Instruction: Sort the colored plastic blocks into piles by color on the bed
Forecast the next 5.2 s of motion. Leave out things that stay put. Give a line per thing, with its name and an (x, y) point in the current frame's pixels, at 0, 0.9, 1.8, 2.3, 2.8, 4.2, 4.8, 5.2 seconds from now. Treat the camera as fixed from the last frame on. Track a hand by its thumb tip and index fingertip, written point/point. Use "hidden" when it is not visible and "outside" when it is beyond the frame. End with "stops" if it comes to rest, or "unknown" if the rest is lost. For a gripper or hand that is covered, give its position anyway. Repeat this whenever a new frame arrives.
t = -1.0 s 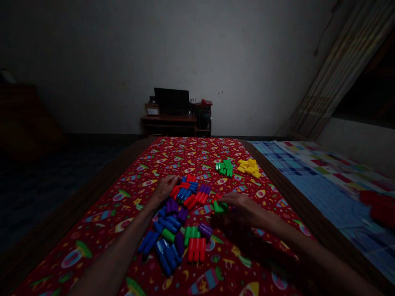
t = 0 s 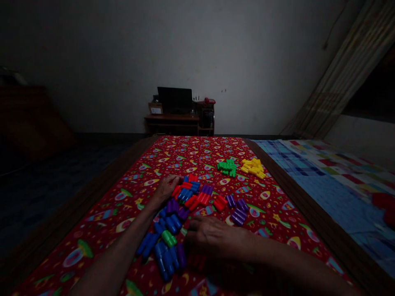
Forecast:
green plastic block: (201, 222) (211, 202) (231, 160) hidden hidden hidden hidden hidden
green plastic block: hidden hidden hidden hidden (185, 199) (232, 166) hidden hidden
green plastic block: (169, 238) (169, 238) (169, 238) (169, 238) (169, 238) (169, 238) (181, 207) (187, 191)
red plastic block: (199, 234) (201, 202) (200, 210) (200, 217) stops
left hand: (180, 177)/(183, 182) (179, 176)/(184, 178) (206, 210)/(200, 211) (177, 176)/(179, 177) (168, 176)/(172, 184) (168, 177)/(169, 185) stops
right hand: (194, 254)/(187, 247) (211, 206)/(207, 204) (233, 161)/(229, 158) (205, 182)/(199, 182) (191, 204)/(191, 202) (235, 165)/(236, 170) (173, 248)/(162, 248) (192, 192)/(191, 192)

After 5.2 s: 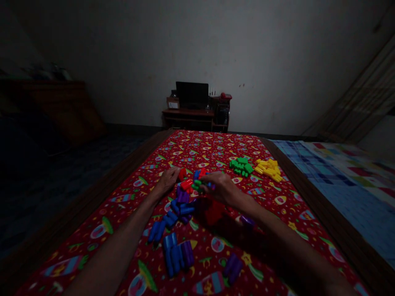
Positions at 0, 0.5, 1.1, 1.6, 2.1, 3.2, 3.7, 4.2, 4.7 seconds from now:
green plastic block: (197, 186) (244, 165) hidden hidden hidden hidden hidden hidden hidden
red plastic block: (213, 214) (213, 214) (213, 214) (213, 232) (217, 257) (217, 257) (217, 257) (233, 269) (287, 203)
red plastic block: (231, 202) (231, 202) (231, 202) (219, 213) (217, 221) (216, 218) (280, 195) (302, 212) hidden
purple plastic block: (232, 267) (232, 267) (232, 267) (232, 267) (232, 269) (218, 229) stops
purple plastic block: (241, 201) (241, 201) (232, 194) (224, 188) hidden hidden hidden hidden hidden
blue plastic block: (156, 232) (156, 232) (156, 232) (156, 232) (169, 223) hidden hidden hidden hidden
left hand: (180, 169)/(179, 178) (180, 169)/(180, 178) (182, 169)/(189, 167) (211, 188)/(220, 186) (179, 295)/(185, 234) (204, 212)/(201, 202) (201, 214)/(202, 208) (207, 223)/(204, 216) (204, 219)/(211, 210)
right hand: (203, 187)/(202, 187) (243, 163)/(242, 163) (242, 176)/(237, 173) (219, 206)/(218, 188) (234, 282)/(227, 233) (217, 217)/(215, 207) (279, 188)/(282, 198) (226, 216)/(222, 212) (274, 183)/(273, 185)

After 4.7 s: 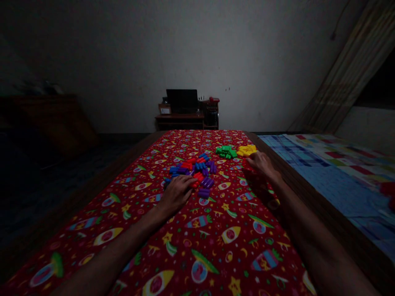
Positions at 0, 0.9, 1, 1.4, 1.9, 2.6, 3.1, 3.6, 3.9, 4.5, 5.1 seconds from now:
red plastic block: hidden (236, 157) (252, 161) (250, 167) (249, 163) hidden hidden hidden hidden hidden hidden
red plastic block: (198, 177) (198, 177) (198, 177) (199, 179) (198, 178) (246, 160) (251, 166) hidden hidden hidden hidden
red plastic block: hidden hidden hidden hidden hidden (189, 162) (189, 162) (191, 162) (192, 163) (210, 167) (248, 166)
left hand: (192, 188)/(198, 181) (197, 185)/(202, 178) (197, 185)/(201, 178) (198, 183)/(197, 179) (196, 182)/(195, 180) (191, 171)/(194, 171) (187, 171)/(191, 172) (192, 166)/(193, 160) (191, 168)/(195, 163) (212, 155)/(218, 158) (188, 172)/(191, 170)
right hand: (247, 158)/(249, 161) (235, 158)/(236, 163) (250, 157)/(251, 161) (252, 162)/(253, 162) (202, 185)/(197, 180) (243, 155)/(242, 158) (251, 159)/(256, 168) (241, 148)/(246, 160) (228, 160)/(233, 170) (213, 174)/(206, 167) (248, 162)/(249, 162)

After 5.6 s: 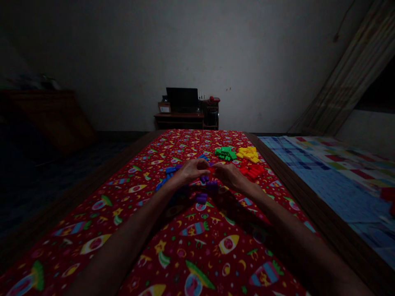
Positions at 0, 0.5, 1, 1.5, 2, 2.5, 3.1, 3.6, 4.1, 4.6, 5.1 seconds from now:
red plastic block: (211, 170) (262, 172) hidden hidden hidden hidden hidden hidden hidden hidden hidden
red plastic block: hidden (199, 163) (200, 161) (246, 162) (250, 169) hidden hidden hidden hidden hidden hidden
red plastic block: hidden hidden hidden (201, 162) (200, 162) (200, 161) (203, 159) (206, 158) (232, 161) (257, 166) hidden
blue plastic block: hidden hidden hidden hidden (206, 159) (217, 176) (223, 188) (223, 188) (223, 188) (224, 191) hidden
left hand: (208, 171)/(208, 169) (191, 171)/(195, 163) (201, 162)/(202, 158) (200, 161)/(201, 161) (197, 161)/(198, 163) (198, 158)/(200, 160) (220, 170)/(222, 165) (206, 159)/(206, 158) (226, 162)/(226, 150) (230, 191)/(233, 185) (223, 180)/(223, 172)
right hand: (216, 174)/(212, 171) (265, 174)/(265, 178) (228, 168)/(223, 162) (246, 164)/(241, 161) (249, 158)/(247, 159) (220, 178)/(218, 179) (242, 158)/(244, 163) (259, 161)/(262, 164) (236, 157)/(235, 162) (257, 159)/(255, 158) (248, 155)/(250, 162)

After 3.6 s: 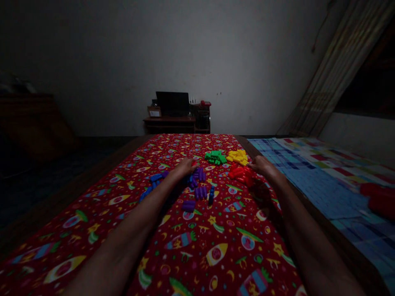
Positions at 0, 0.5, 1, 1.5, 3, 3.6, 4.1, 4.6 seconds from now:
red plastic block: (195, 164) (219, 166) (246, 170) hidden hidden hidden hidden hidden
left hand: (196, 165)/(196, 163) (215, 166)/(214, 155) (218, 196)/(222, 191) (213, 185)/(213, 177) (172, 202)/(172, 196) (186, 190)/(187, 189) (165, 190)/(165, 184) (170, 191)/(175, 183)
right hand: (248, 165)/(251, 167) (224, 162)/(224, 166) (245, 163)/(244, 162) (236, 159)/(239, 165) (209, 181)/(205, 173) (197, 188)/(192, 183) (216, 174)/(211, 170) (191, 203)/(182, 189)

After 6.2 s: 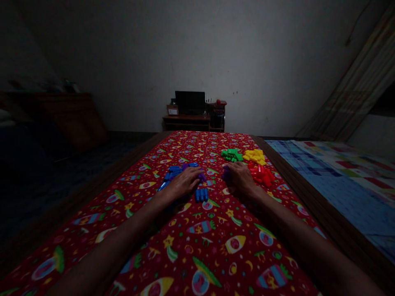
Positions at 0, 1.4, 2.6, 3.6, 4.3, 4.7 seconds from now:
purple plastic block: hidden (193, 167) (198, 170) hidden hidden (224, 168)
left hand: (200, 180)/(204, 175) (193, 177)/(198, 174) (196, 176)/(199, 171) (207, 165)/(211, 163) (196, 170)/(196, 170) (225, 165)/(222, 165)
right hand: (229, 173)/(224, 171) (234, 164)/(231, 164) (208, 190)/(213, 196) (207, 190)/(210, 198) (218, 198)/(222, 204) (217, 198)/(222, 204)

